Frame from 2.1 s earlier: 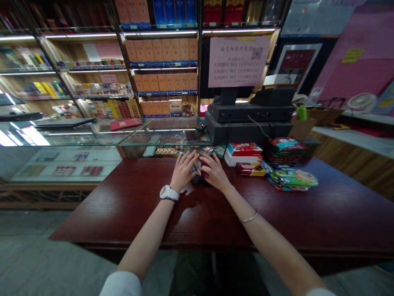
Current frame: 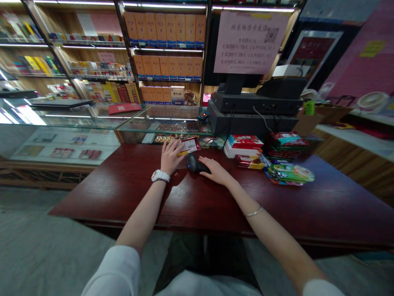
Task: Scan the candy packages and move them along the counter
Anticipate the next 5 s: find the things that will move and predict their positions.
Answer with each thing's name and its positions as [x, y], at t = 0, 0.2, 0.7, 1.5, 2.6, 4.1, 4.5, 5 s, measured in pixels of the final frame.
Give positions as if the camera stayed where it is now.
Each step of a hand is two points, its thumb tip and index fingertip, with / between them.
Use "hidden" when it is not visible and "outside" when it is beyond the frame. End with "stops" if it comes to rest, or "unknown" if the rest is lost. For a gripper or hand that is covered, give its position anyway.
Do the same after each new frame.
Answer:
red and yellow candy package: [188, 146] [187, 146] [185, 147] [182, 146] [182, 145] [186, 143] [202, 153] [206, 156]
black handheld barcode scanner: [196, 165] [196, 166] [196, 165] [209, 149] [205, 151] [187, 164] [200, 167] [200, 167]
left hand: [185, 153]/[185, 145] [184, 153]/[184, 145] [184, 154]/[184, 146] [180, 152]/[180, 144] [180, 151]/[180, 145] [183, 151]/[183, 142] [198, 159]/[200, 150] [201, 163]/[203, 154]
right hand: [200, 173]/[197, 159] [201, 174]/[197, 161] [200, 172]/[197, 162] [213, 158]/[212, 147] [210, 161]/[209, 149] [198, 157]/[195, 152] [212, 163]/[216, 145] [212, 165]/[216, 145]

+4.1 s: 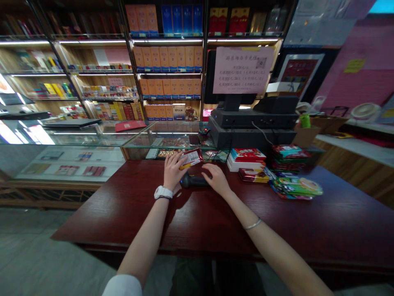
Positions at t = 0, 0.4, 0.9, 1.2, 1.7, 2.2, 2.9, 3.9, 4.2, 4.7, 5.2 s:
red and yellow candy package: [190, 159] [207, 168] [212, 171] [213, 171] [216, 171] [214, 173] [213, 173] [213, 166] [231, 167] [258, 169] [256, 169]
left hand: [188, 166]/[188, 157] [203, 175]/[204, 165] [206, 179]/[208, 169] [206, 178]/[209, 170] [210, 179]/[217, 170] [209, 182]/[219, 175] [207, 180]/[211, 176] [202, 173]/[201, 171] [218, 176]/[218, 174] [245, 176]/[247, 170] [246, 179]/[247, 172]
right hand: [203, 173]/[200, 168] [217, 178]/[219, 159] [217, 180]/[219, 160] [217, 181]/[220, 163] [216, 180]/[217, 164] [216, 180]/[213, 165] [212, 180]/[212, 176] [224, 173]/[221, 162] [242, 176]/[238, 165] [269, 176]/[265, 167] [266, 179]/[260, 171]

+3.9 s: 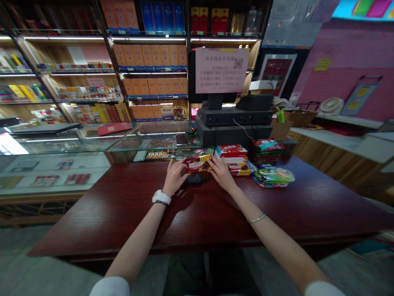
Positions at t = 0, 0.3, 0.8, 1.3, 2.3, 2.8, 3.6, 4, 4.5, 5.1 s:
red and yellow candy package: [197, 164] [214, 163] [240, 163] stops
left hand: [188, 172]/[187, 170] [204, 173]/[203, 171] [228, 171]/[230, 165] [230, 173]/[231, 167] [234, 174]/[237, 172] [231, 170]/[235, 170] [231, 173]/[235, 168] [219, 175]/[221, 167] [199, 180]/[200, 172] [199, 182]/[199, 176]
right hand: [209, 170]/[205, 159] [225, 171]/[221, 161] [250, 169]/[246, 161] [248, 172]/[243, 165] [249, 177]/[242, 170] [248, 178]/[243, 173] [247, 177]/[242, 172] [238, 174]/[236, 166] [196, 163]/[194, 162] [195, 169]/[199, 172]

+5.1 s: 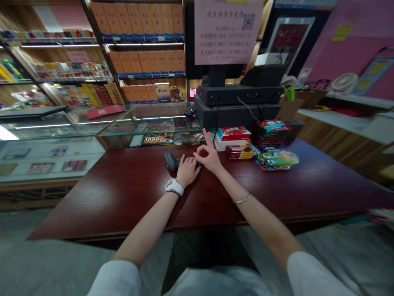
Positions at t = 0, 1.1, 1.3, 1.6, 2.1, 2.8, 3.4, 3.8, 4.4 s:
red and yellow candy package: [239, 149] [239, 149] [239, 149] [239, 149] [239, 149] [245, 148] [243, 148] [247, 145] [219, 142]
left hand: [200, 167]/[199, 160] [200, 166]/[201, 157] [199, 165]/[202, 157] [212, 165]/[217, 159] [237, 161]/[237, 148] [235, 164]/[236, 150] [233, 163]/[234, 150] [232, 152]/[233, 143] [207, 145]/[212, 144]
right hand: [195, 153]/[199, 156] [197, 152]/[201, 155] [200, 149]/[204, 152] [225, 145]/[229, 147] [244, 158]/[244, 146] [240, 160]/[245, 148] [244, 160]/[243, 149] [247, 152]/[248, 143] [219, 143]/[224, 134]

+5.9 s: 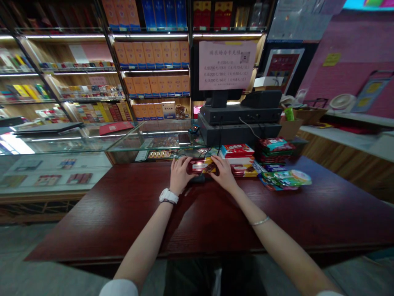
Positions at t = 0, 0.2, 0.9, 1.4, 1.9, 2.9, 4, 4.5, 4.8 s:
red and yellow candy package: [201, 166] [201, 166] [201, 169] [203, 166] [202, 169] [201, 169] [186, 159] stops
black handheld barcode scanner: [196, 179] [196, 179] [196, 179] [196, 179] [196, 179] [196, 179] [185, 180] [188, 181] [197, 182]
left hand: [195, 172]/[192, 158] [196, 172]/[192, 158] [201, 174]/[200, 162] [198, 174]/[198, 157] [198, 175]/[200, 158] [197, 175]/[199, 160] [180, 166]/[181, 152] stops
right hand: [212, 171]/[210, 156] [212, 170]/[210, 157] [206, 175]/[195, 167] [213, 173]/[201, 166] [206, 176]/[205, 175] [210, 172]/[207, 164] [198, 183]/[193, 173] [205, 183]/[196, 177] [216, 181]/[206, 177]

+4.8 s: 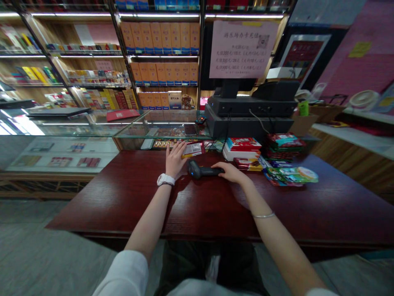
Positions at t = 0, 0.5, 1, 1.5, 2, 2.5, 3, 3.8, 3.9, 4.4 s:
black handheld barcode scanner: [202, 171] [198, 171] [197, 170] [199, 163] [207, 158] [206, 157] [204, 159] [200, 167] [199, 168] [201, 170]
right hand: [220, 173]/[210, 168] [204, 180]/[196, 165] [205, 177]/[196, 166] [204, 172]/[202, 156] [211, 165]/[211, 149] [211, 166]/[211, 150] [209, 169]/[204, 155] [205, 175]/[196, 164] [205, 175]/[195, 165] [210, 167]/[208, 156]

